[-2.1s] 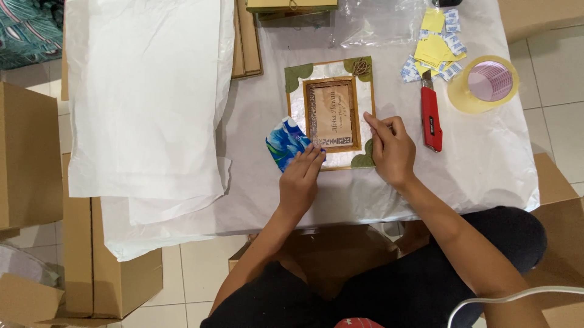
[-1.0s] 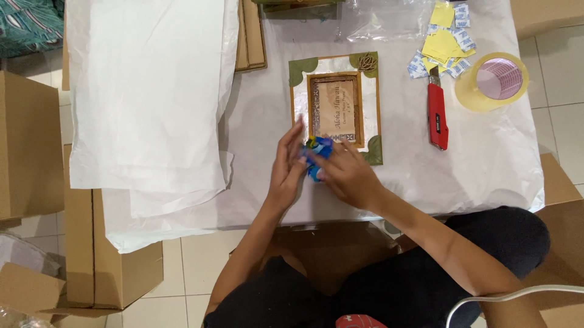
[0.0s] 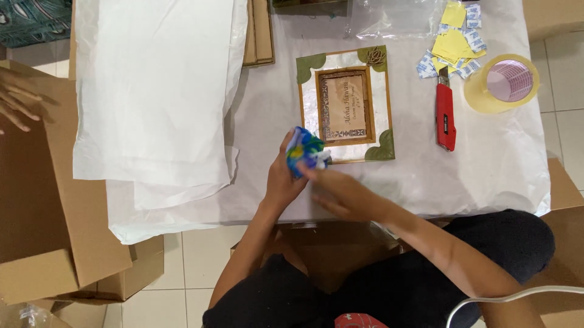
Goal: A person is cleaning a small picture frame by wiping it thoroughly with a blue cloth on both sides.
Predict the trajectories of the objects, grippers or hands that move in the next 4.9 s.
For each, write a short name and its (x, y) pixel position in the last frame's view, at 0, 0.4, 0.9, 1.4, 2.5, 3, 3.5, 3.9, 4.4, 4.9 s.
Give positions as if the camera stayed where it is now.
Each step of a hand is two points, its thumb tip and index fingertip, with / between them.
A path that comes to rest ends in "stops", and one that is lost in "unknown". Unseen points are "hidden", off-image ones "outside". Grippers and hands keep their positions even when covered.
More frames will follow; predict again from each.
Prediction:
blue patterned cloth: (306, 152) (338, 165) (329, 160) (351, 153) (355, 150) (331, 156) (365, 156) (338, 148) (341, 145) (366, 141)
left hand: (315, 167)/(291, 131) (318, 163)/(301, 131) (319, 160)/(313, 140) (319, 160)/(313, 140) (316, 161)/(313, 142) (314, 161)/(311, 142) stops
right hand: (315, 196)/(300, 170) (343, 154)/(335, 141) (338, 165)/(328, 147) (362, 152)/(352, 143) (367, 159)/(355, 153) (334, 164)/(330, 165) (370, 158)/(361, 147) (340, 161)/(325, 151) (341, 159)/(330, 153) (375, 155)/(358, 153)

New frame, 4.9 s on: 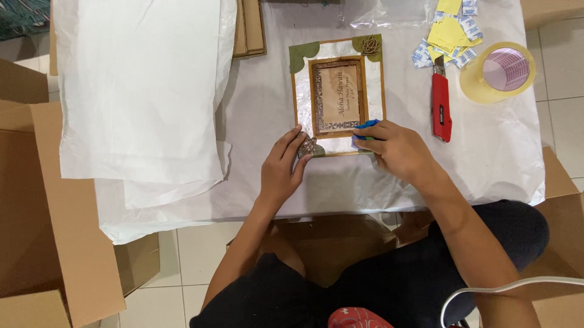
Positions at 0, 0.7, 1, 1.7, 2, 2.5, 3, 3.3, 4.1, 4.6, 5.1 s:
blue patterned cloth: (365, 131) (338, 139) (359, 150) (339, 140) (326, 159) (351, 133) (329, 169) (361, 141) (334, 147) (344, 135) (340, 139)
left hand: (310, 154)/(306, 135) (310, 153)/(306, 133) (310, 154)/(306, 134) (310, 153)/(306, 134) (310, 153)/(306, 133) (310, 153)/(306, 133) (311, 153)/(307, 133) (311, 153)/(307, 133) (311, 152)/(307, 132) (311, 154)/(309, 133) (316, 159)/(329, 140)
right hand: (374, 145)/(357, 144) (335, 156)/(327, 150) (357, 150)/(354, 148) (335, 154)/(327, 146) (327, 170)/(319, 170) (335, 149)/(335, 135) (333, 170)/(326, 176) (361, 132)/(356, 133) (339, 150)/(331, 144) (351, 143)/(339, 135) (339, 153)/(331, 146)

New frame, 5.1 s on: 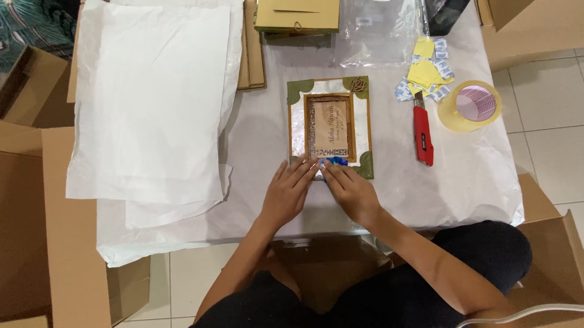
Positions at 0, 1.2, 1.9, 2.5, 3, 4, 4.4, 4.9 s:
blue patterned cloth: (331, 164) (320, 173) (338, 176) (319, 166) (332, 173) (332, 172) (318, 175) (325, 175)
left hand: (309, 182)/(321, 164) (308, 181)/(313, 164) (308, 183)/(312, 165) (308, 181)/(308, 157) (310, 182)/(316, 165) (309, 185)/(314, 165) (312, 189)/(311, 162) (310, 185)/(315, 167)
right hand: (331, 177)/(324, 170) (329, 186)/(313, 177) (353, 189)/(334, 180) (329, 181)/(313, 173) (340, 178)/(335, 179) (338, 185)/(336, 186) (328, 189)/(314, 183) (332, 181)/(328, 181)

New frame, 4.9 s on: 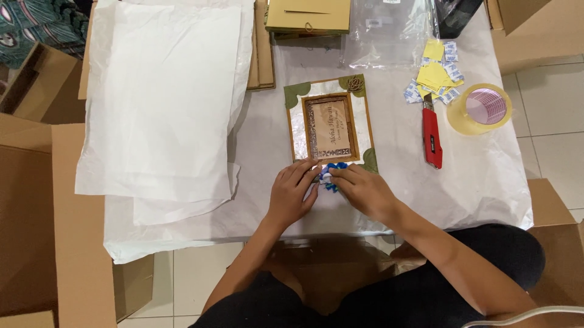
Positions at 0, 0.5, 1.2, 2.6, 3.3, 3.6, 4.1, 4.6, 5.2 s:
blue patterned cloth: (331, 175) (352, 172) (329, 169) (328, 173) (339, 162) (325, 167) (326, 171) (351, 168) (335, 164)
right hand: (338, 181)/(334, 181) (364, 180)/(358, 176) (337, 183)/(329, 179) (337, 181)/(330, 176) (354, 179)/(339, 159) (328, 187)/(315, 175) (333, 180)/(331, 180) (357, 172)/(347, 164) (337, 183)/(322, 177)

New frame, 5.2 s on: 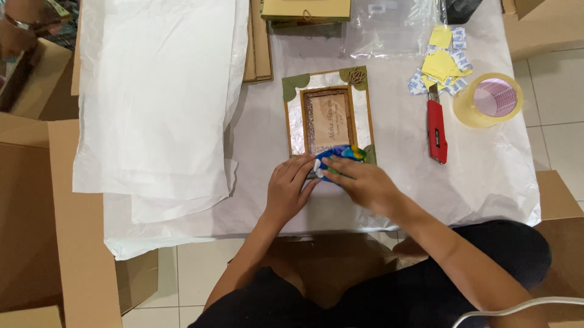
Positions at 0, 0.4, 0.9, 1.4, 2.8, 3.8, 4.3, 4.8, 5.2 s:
blue patterned cloth: (336, 159) (359, 160) (329, 166) (337, 166) (355, 165) (341, 164) (324, 165) (334, 165) (358, 162)
left hand: (319, 179)/(317, 161) (319, 179)/(317, 162) (320, 179)/(317, 162) (320, 179)/(317, 162) (317, 178)/(321, 162) (316, 178)/(319, 163) (316, 178)/(308, 151) (317, 178)/(319, 161) (316, 178)/(319, 162)
right hand: (338, 179)/(323, 173) (366, 170)/(354, 168) (341, 170)/(322, 163) (345, 172)/(336, 166) (365, 167)/(356, 167) (350, 168)/(340, 168) (326, 175)/(317, 170) (345, 171)/(334, 169) (370, 168)/(359, 166)

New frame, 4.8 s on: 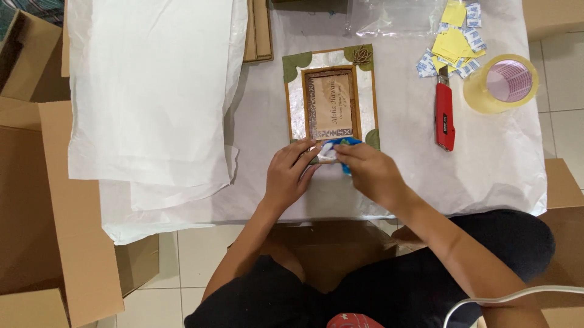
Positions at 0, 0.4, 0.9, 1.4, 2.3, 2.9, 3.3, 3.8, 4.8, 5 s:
blue patterned cloth: (337, 151) (362, 148) (333, 159) (358, 158) (340, 151) (359, 151) (332, 138) (352, 138) (332, 156) (346, 154)
right hand: (348, 158)/(337, 155) (374, 155)/(363, 152) (342, 163)/(326, 158) (367, 153)/(360, 152) (338, 162)/(330, 153) (362, 147)/(358, 143) (326, 168)/(314, 150) (346, 152)/(350, 148) (342, 159)/(343, 160) (354, 159)/(348, 155)

